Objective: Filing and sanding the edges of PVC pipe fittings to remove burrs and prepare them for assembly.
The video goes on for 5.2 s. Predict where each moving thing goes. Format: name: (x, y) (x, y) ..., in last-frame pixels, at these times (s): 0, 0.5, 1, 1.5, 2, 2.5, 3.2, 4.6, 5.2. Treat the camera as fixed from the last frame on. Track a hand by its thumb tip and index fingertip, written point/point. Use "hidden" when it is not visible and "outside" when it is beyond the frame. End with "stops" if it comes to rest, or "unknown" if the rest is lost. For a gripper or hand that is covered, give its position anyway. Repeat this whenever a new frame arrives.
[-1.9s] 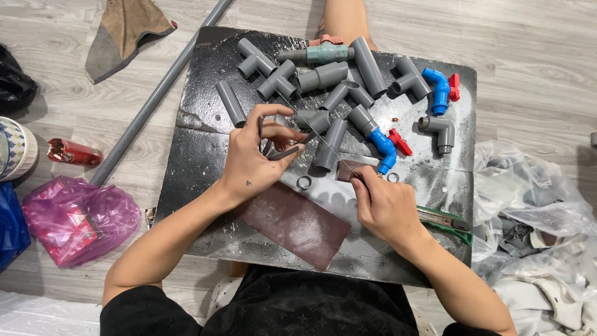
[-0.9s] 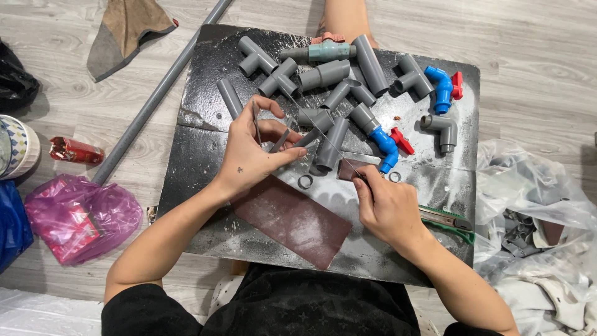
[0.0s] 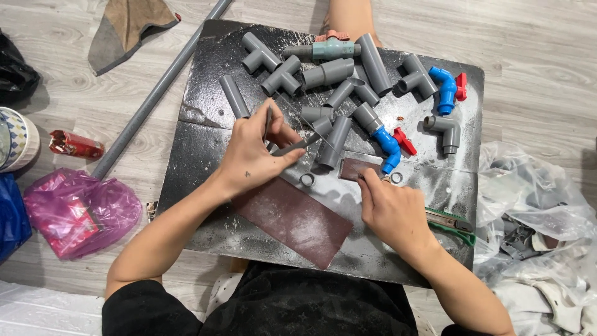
gray PVC pipe piece split into prongs: (289, 146) (289, 145) (277, 136) (264, 127) (293, 146) (282, 143) (277, 137) (290, 149) (279, 145)
left hand: (300, 147)/(279, 131) (299, 149)/(279, 137) (288, 134)/(277, 128) (280, 128)/(253, 120) (299, 148)/(279, 137) (294, 140)/(287, 132) (293, 134)/(279, 132) (303, 151)/(289, 141) (290, 146)/(278, 133)

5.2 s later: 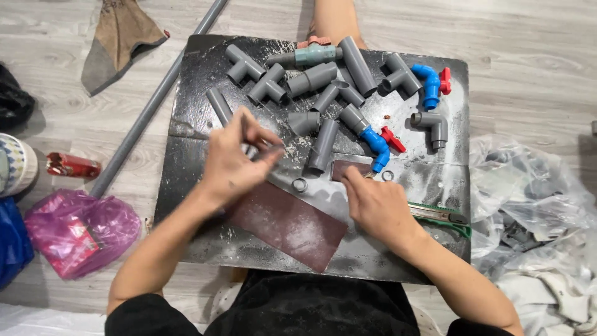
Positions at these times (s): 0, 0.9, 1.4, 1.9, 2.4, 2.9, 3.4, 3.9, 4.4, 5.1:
gray PVC pipe piece split into prongs: (264, 147) (242, 124) (246, 126) (264, 143) (261, 129) (260, 127) (260, 125) (284, 157) (310, 184) (327, 176)
hacksaw blade with black handle: (306, 140) (311, 137) (313, 137) (307, 136) (306, 132) (306, 132) (341, 110) (331, 116) (338, 114) (338, 114)
left hand: (276, 148)/(261, 136) (259, 121)/(238, 121) (262, 123)/(251, 121) (274, 141)/(259, 137) (272, 129)/(255, 126) (267, 120)/(258, 117) (263, 117)/(264, 113) (295, 153)/(273, 117) (314, 186)/(311, 135) (318, 176)/(328, 164)
right hand: (348, 179)/(352, 183) (359, 176)/(359, 173) (359, 173)/(362, 175) (351, 175)/(357, 178) (351, 174)/(354, 174) (344, 177)/(341, 175) (375, 158)/(378, 151) (348, 168)/(365, 146) (334, 189)/(336, 164) (340, 180)/(344, 162)

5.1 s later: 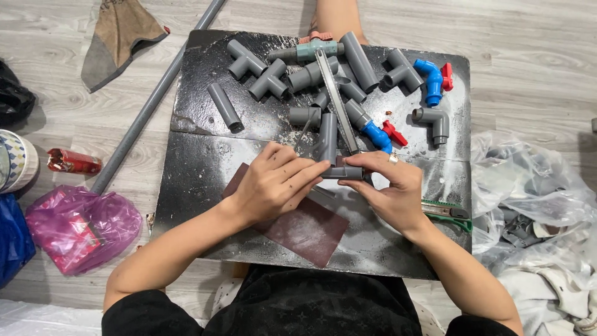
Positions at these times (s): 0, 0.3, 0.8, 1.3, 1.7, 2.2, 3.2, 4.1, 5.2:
gray PVC pipe piece split into prongs: (328, 173) (329, 177) (316, 159) (322, 146) (326, 150) (327, 149) (300, 176) (318, 180) (310, 179)
left hand: (320, 173)/(330, 161) (320, 179)/(322, 170) (287, 152)/(288, 148) (264, 126)/(253, 125) (307, 163)/(295, 161) (294, 141)/(296, 99) (286, 135)/(290, 171) (313, 188)/(308, 175) (295, 142)/(320, 156)
right hand: (341, 177)/(346, 160) (337, 182)/(344, 164) (339, 179)/(349, 166) (354, 173)/(368, 167) (357, 174)/(358, 175) (365, 177)/(354, 185) (335, 179)/(341, 182) (348, 167)/(346, 157) (323, 188)/(331, 176)

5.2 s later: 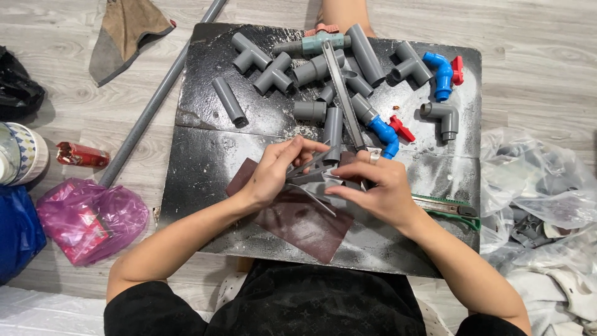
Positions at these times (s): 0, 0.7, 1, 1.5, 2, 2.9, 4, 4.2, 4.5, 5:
gray PVC pipe piece split into prongs: (313, 175) (302, 174) (310, 171) (314, 174) (311, 181) (306, 187) (332, 162) (334, 162) (338, 167) (336, 180)
left hand: (299, 137)/(324, 152) (277, 143)/(267, 167) (293, 154)/(320, 165) (294, 195)/(322, 169) (285, 172)/(312, 173) (295, 212)/(298, 203) (320, 173)/(321, 151) (323, 170)/(326, 150) (329, 179)/(329, 164) (334, 201)/(343, 178)
right hand: (326, 184)/(334, 172) (326, 180)/(326, 181) (343, 166)/(342, 165) (337, 172)/(335, 171) (329, 182)/(329, 180) (324, 231)/(319, 221) (368, 170)/(361, 169) (357, 172)/(354, 168) (340, 179)/(345, 178) (338, 194)/(344, 193)

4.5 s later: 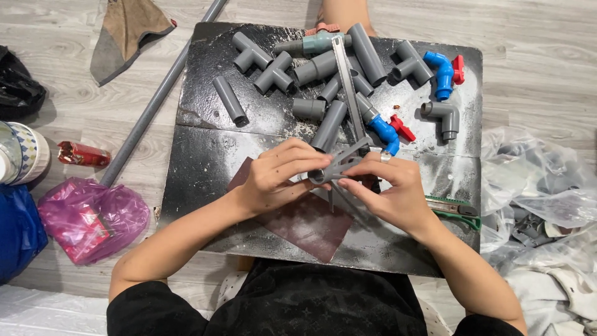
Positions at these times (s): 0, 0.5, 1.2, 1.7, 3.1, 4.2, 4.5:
gray PVC pipe piece split into prongs: (340, 166) (337, 179) (319, 156) (335, 168) (338, 157) (331, 163) (333, 157)
left hand: (330, 177)/(331, 163) (335, 200)/(345, 176) (335, 187)/(345, 179) (325, 191)/(335, 172) (338, 188)/(348, 182) (327, 175)/(320, 159) (329, 174)/(318, 156)
right hand: (341, 178)/(346, 177) (339, 192)/(345, 192) (349, 181)/(352, 191) (373, 184)/(362, 174) (351, 182)/(357, 183) (426, 144)/(381, 140) (343, 184)/(340, 176)

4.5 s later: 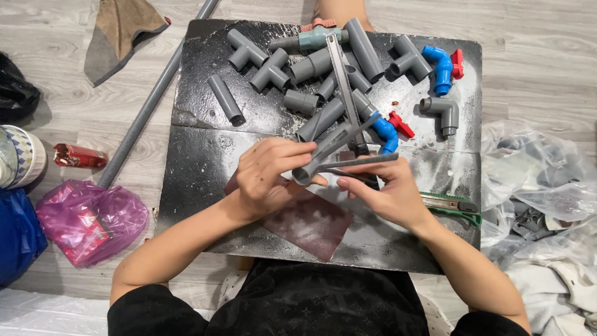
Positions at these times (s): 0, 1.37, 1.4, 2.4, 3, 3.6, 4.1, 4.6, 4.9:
gray PVC pipe piece split into prongs: (328, 155) (340, 164) (340, 164) (325, 146) (328, 147) (335, 149) (328, 149) (333, 151) (334, 149)
left hand: (325, 172)/(313, 154) (325, 175)/(335, 171) (326, 175)/(335, 172) (325, 171)/(319, 153) (323, 168)/(327, 157) (324, 168)/(332, 164) (321, 167)/(331, 154) (320, 164)/(323, 156) (319, 157)/(313, 143)
right hand: (340, 182)/(336, 174) (342, 178)/(340, 179) (342, 177)/(341, 180) (330, 196)/(335, 170) (342, 176)/(339, 174) (342, 169)/(342, 171) (346, 164)/(346, 154) (347, 173)/(348, 159) (346, 164)/(348, 157)

